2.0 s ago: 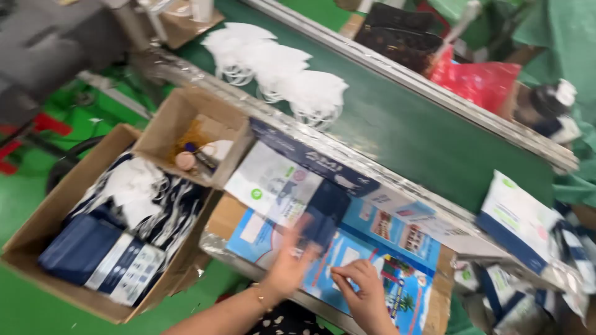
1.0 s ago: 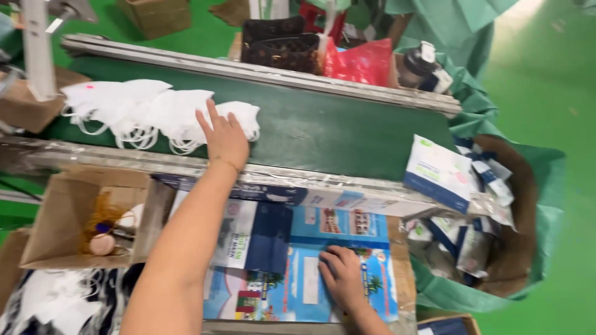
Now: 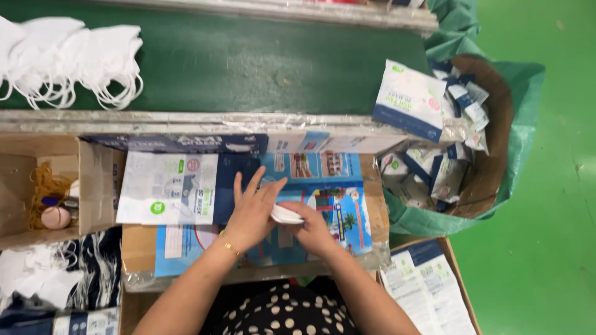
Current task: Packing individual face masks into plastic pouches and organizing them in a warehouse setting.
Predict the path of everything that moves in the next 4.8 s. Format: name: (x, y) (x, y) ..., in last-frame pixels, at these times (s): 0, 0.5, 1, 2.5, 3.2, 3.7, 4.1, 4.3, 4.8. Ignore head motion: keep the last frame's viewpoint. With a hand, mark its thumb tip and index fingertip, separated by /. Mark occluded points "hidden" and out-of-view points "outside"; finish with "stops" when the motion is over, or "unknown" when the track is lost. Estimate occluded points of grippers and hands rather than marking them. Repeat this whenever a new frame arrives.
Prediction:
stack of white face masks: (287, 215) (349, 248) (290, 211) hidden hidden hidden hidden hidden hidden
stack of white face masks: (110, 61) (110, 61) (110, 61) (110, 61) (110, 61) (191, 65) (283, 186) (289, 195) (294, 206)
white and navy plastic pouch: (184, 189) (183, 190) (176, 188) (270, 238) (342, 127) (419, 60) stops
left hand: (277, 217)/(283, 179) (228, 193)/(225, 172) (222, 176)/(213, 179) (280, 217)/(279, 210) (200, 116)/(172, 76) (170, 84)/(171, 74) (260, 197)/(267, 188) (274, 206)/(248, 155) (282, 224)/(295, 184)
right hand: (283, 229)/(283, 202) (351, 219)/(343, 213) (306, 225)/(299, 210) (291, 243)/(293, 235) (360, 170)/(350, 171) (301, 209)/(299, 202) (295, 201)/(294, 176) (299, 211)/(299, 193) (282, 222)/(289, 194)

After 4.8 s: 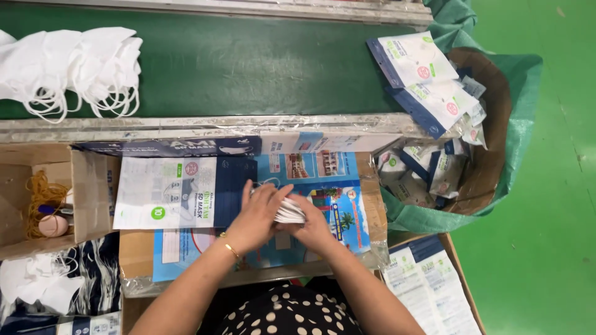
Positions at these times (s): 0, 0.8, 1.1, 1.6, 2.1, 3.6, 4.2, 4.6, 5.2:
stack of white face masks: (291, 211) (285, 204) (264, 215) (290, 209) (275, 208) hidden hidden hidden hidden
stack of white face masks: (107, 67) (107, 67) (107, 67) (107, 67) (107, 67) (108, 64) (271, 184) (285, 211) (339, 243)
white and navy plastic pouch: (182, 193) (174, 193) (215, 196) (242, 209) (255, 234) (443, 76) stops
left hand: (278, 230)/(290, 189) (222, 182)/(214, 188) (257, 205)/(249, 204) (272, 221)/(268, 223) (253, 193)/(248, 195) (113, 76)/(109, 74) (258, 203)/(259, 182) (273, 227)/(280, 186) (231, 197)/(229, 179)
right hand: (279, 228)/(285, 199) (301, 220)/(289, 208) (271, 223)/(272, 203) (281, 220)/(278, 209) (280, 231)/(273, 216) (301, 200)/(301, 196) (289, 198)/(287, 176) (283, 225)/(294, 191) (344, 205)/(329, 205)

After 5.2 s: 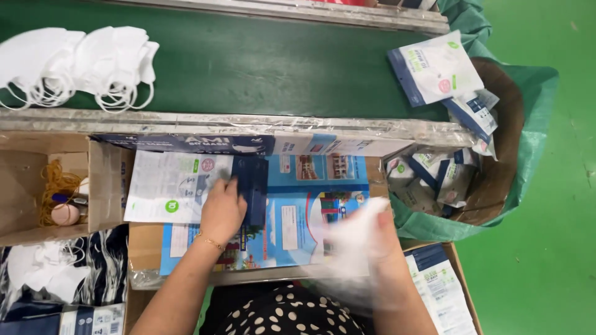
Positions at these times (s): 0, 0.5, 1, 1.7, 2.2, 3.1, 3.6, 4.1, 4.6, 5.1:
stack of white face masks: (349, 247) (262, 239) (297, 197) hidden hidden hidden hidden hidden hidden hidden
stack of white face masks: (119, 63) (119, 63) (119, 63) (119, 63) (119, 63) (279, 193) (292, 209) (296, 219) (299, 232) (260, 237)
white and navy plastic pouch: (191, 188) (227, 186) (253, 201) (273, 251) (325, 160) (384, 65) stops
white and navy plastic pouch: hidden (184, 191) (184, 191) (184, 191) (184, 191) (184, 191) (184, 191) (184, 191) (183, 189) (211, 190)
left hand: (241, 194)/(240, 176) (251, 192)/(246, 190) (280, 210)/(272, 211) (283, 216)/(284, 212) (234, 147)/(226, 128) (263, 198)/(268, 184) (287, 217)/(282, 171) (283, 221)/(295, 198) (243, 195)/(250, 177) (247, 189)/(240, 192)
right hand: (353, 210)/(338, 209) (280, 235)/(278, 224) (286, 212)/(286, 200) (290, 225)/(292, 197) (360, 179)/(348, 181) (314, 186)/(296, 177) (296, 219)/(297, 205) (289, 225)/(293, 203) (307, 224)/(302, 215) (275, 238)/(271, 226)

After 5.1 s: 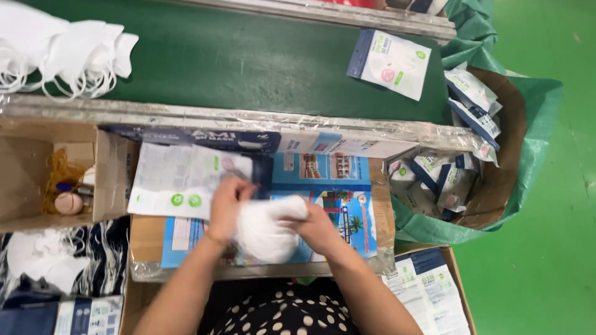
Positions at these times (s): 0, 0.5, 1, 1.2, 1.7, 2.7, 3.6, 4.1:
stack of white face masks: (270, 226) (296, 196) hidden hidden hidden hidden hidden hidden
stack of white face masks: (88, 56) (88, 56) (88, 56) (88, 56) (88, 56) (300, 195) (334, 241) (269, 216)
white and navy plastic pouch: (219, 181) (247, 197) (269, 224) (266, 239) (267, 224) (414, 72) stops
white and navy plastic pouch: (160, 181) (160, 181) (160, 181) (160, 181) (160, 181) (160, 181) (202, 183) (244, 186)
left hand: (251, 184)/(243, 186) (280, 207)/(274, 208) (263, 189)/(262, 191) (278, 214)/(274, 208) (257, 189)/(256, 179) (279, 212)/(282, 166) (243, 194)/(239, 175) (265, 203)/(258, 197)
right hand: (278, 232)/(274, 220) (292, 211)/(290, 199) (285, 231)/(280, 210) (289, 235)/(286, 226) (308, 219)/(307, 220) (307, 208)/(311, 191) (325, 222)/(319, 214) (275, 227)/(275, 213)

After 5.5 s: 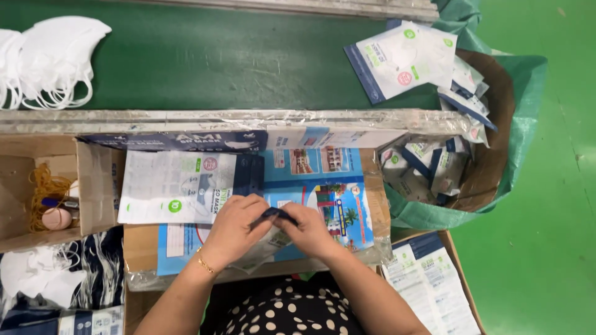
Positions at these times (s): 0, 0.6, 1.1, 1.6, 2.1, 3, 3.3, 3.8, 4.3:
stack of white face masks: (58, 58) (64, 52) (110, 39) (272, 177) (290, 200) (301, 215) (356, 215) (253, 217) (288, 200)
white and navy plastic pouch: (258, 242) (374, 79) stops
white and navy plastic pouch: (189, 187) (189, 187) (189, 187) (189, 187) (189, 187) (189, 187) (182, 187) (223, 186) (240, 208)
left hand: (271, 222)/(268, 213) (131, 82)/(75, 34) (107, 67)/(105, 52) (256, 193)/(265, 190) (278, 233)/(284, 185) (286, 228)/(299, 192) (241, 195)/(237, 178) (257, 214)/(255, 202) (270, 207)/(268, 206)
right hand: (275, 223)/(278, 222) (313, 198)/(315, 190) (298, 205)/(300, 200) (291, 194)/(301, 161) (290, 219)/(304, 184) (294, 223)/(289, 205) (339, 214)/(323, 216) (264, 217)/(268, 204) (282, 220)/(278, 216)

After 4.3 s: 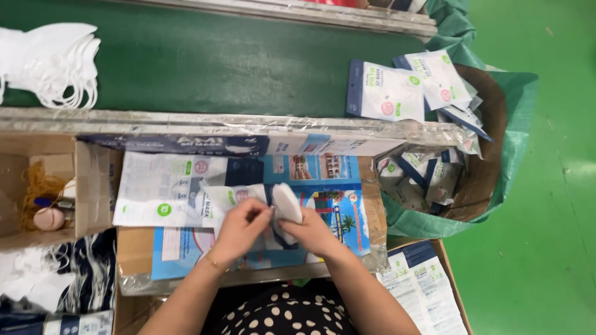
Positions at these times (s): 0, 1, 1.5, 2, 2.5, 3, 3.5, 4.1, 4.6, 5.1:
stack of white face masks: (60, 63) (60, 63) (60, 63) (60, 63) (81, 45) (278, 190) (288, 209) (322, 191) (267, 238) (289, 203)
white and navy plastic pouch: (242, 211) (261, 245) (276, 188) (413, 92) stops
white and navy plastic pouch: (177, 188) (177, 188) (177, 188) (177, 188) (177, 188) (177, 188) (177, 188) (175, 192) (198, 190) (236, 212)
left hand: (269, 211)/(267, 210) (272, 221)/(270, 216) (232, 191)/(232, 184) (164, 124)/(152, 109) (100, 74)/(101, 41) (261, 203)/(262, 177) (279, 218)/(282, 191) (234, 199)/(227, 181) (242, 193)/(235, 194) (271, 217)/(265, 216)
right hand: (281, 224)/(277, 221) (281, 225)/(281, 223) (319, 195)/(319, 194) (290, 217)/(290, 207) (292, 212)/(292, 205) (292, 198)/(298, 178) (282, 221)/(286, 200) (319, 204)/(318, 193) (285, 235)/(285, 215) (281, 215)/(285, 208)

